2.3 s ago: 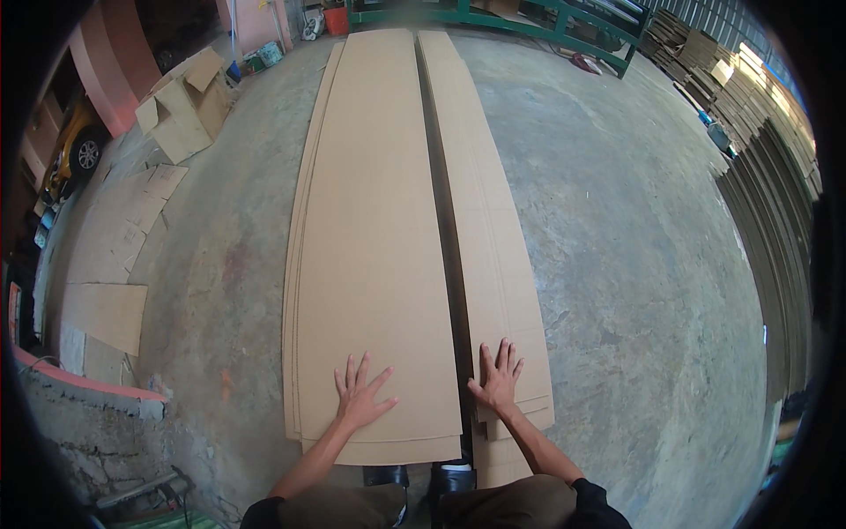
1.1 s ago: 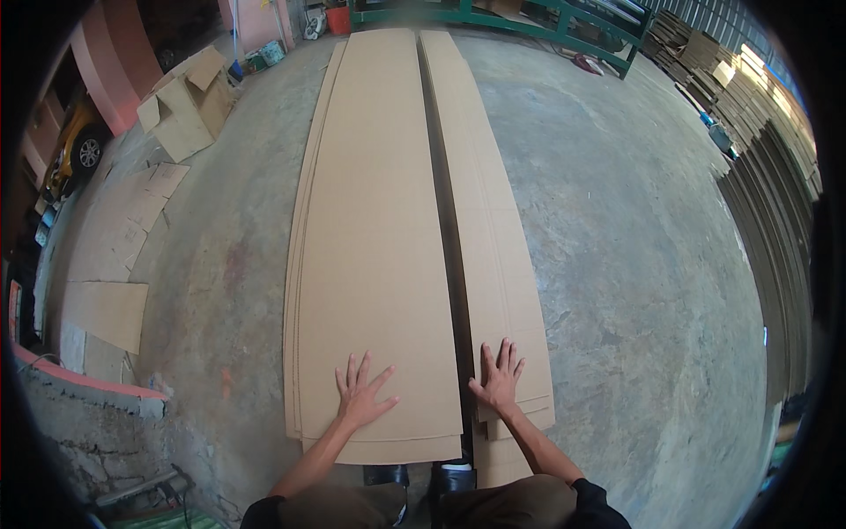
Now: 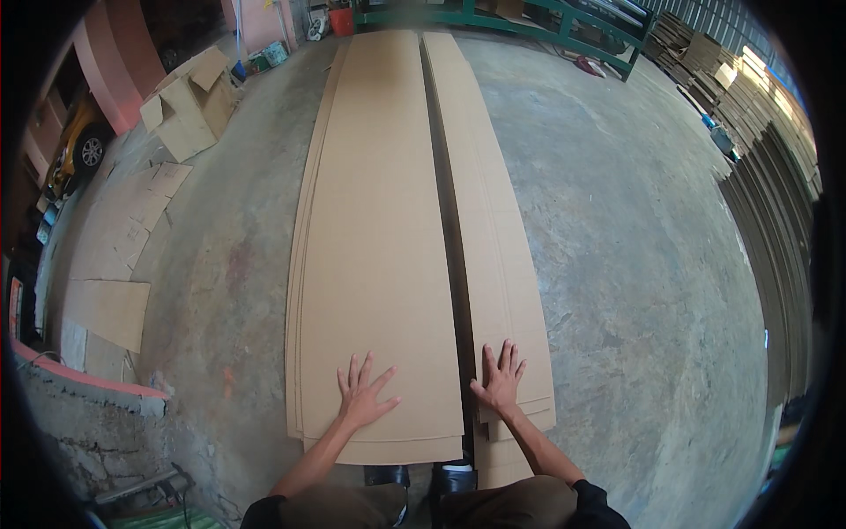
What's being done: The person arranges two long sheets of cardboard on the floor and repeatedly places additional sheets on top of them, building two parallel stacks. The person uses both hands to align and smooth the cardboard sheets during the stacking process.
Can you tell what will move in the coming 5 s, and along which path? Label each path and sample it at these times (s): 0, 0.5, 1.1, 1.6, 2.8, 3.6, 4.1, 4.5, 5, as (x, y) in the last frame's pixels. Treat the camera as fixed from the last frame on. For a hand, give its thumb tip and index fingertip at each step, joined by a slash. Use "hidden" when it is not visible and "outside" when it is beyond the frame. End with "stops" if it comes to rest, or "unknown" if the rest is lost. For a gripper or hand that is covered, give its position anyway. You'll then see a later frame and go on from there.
wide cardboard sheet: hidden (378, 156) (381, 231) (382, 240) (381, 223) hidden hidden hidden hidden
narrow cardboard sheet: hidden (476, 163) (496, 232) (498, 239) (497, 224) hidden hidden hidden hidden
wide cardboard sheet: hidden hidden hidden hidden outside (381, 227) (379, 223) (378, 220) (376, 216)
narrow cardboard sheet: hidden hidden hidden hidden outside (486, 236) (492, 231) stops
left hand: (400, 403)/(394, 370) (384, 330)/(374, 295) (390, 376)/(379, 344) (389, 392)/(380, 360) (385, 391)/(379, 361) (397, 383)/(386, 350) unknown
right hand: (471, 385)/(488, 346) (492, 308)/(521, 278) (486, 348)/(510, 321) (485, 352)/(518, 327) (492, 352)/(512, 330) (484, 341)/(505, 314) (468, 371)/(494, 337) unknown

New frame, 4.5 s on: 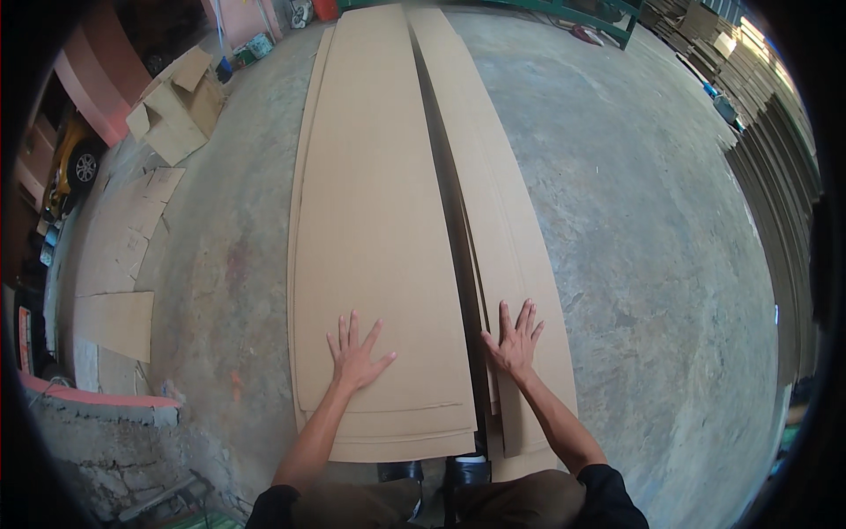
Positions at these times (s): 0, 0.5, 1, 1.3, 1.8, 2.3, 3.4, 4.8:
wide cardboard sheet: hidden hidden (369, 114) (370, 205) (373, 213) (371, 218) (370, 205) hidden
narrow cardboard sheet: hidden hidden (463, 118) (489, 205) (497, 208) (497, 212) (497, 207) hidden
wide cardboard sheet: hidden hidden hidden hidden hidden hidden outside (373, 219)
narrow cardboard sheet: hidden hidden hidden hidden hidden hidden outside (495, 215)

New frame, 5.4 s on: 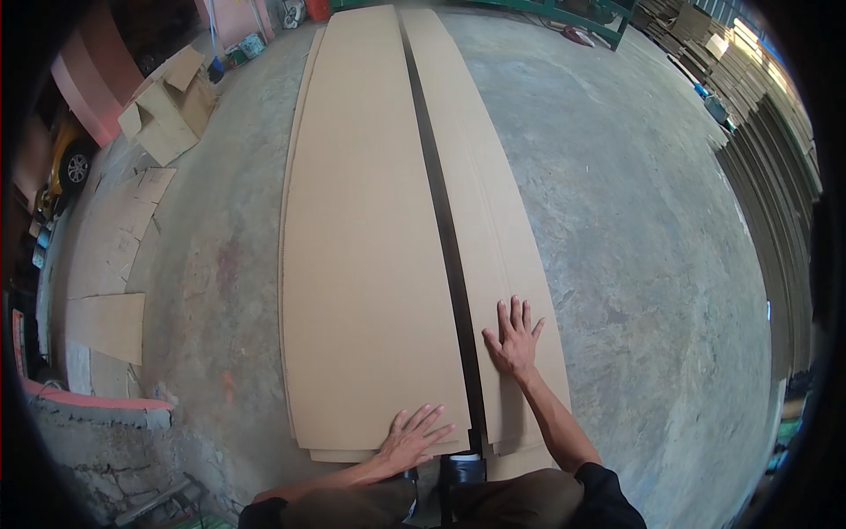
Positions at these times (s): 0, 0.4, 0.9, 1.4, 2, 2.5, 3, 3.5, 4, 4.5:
wide cardboard sheet: (365, 218) (368, 247) (372, 278) hidden hidden hidden hidden hidden hidden hidden
narrow cardboard sheet: (490, 212) (489, 211) (500, 256) hidden hidden hidden hidden hidden hidden hidden
wide cardboard sheet: hidden hidden (363, 98) hidden hidden (368, 228) (367, 210) stops
narrow cardboard sheet: hidden hidden (451, 101) (484, 224) (497, 230) (497, 223) (490, 201) (491, 202) (497, 210) (501, 221)
right hand: (484, 332)/(501, 301) (484, 331)/(502, 301) (492, 303)/(516, 272) (481, 314)/(496, 283) (505, 349)/(527, 325) (479, 349)/(509, 311) (469, 341)/(503, 307) (471, 341)/(499, 309) (482, 336)/(509, 309) (484, 335)/(509, 300)

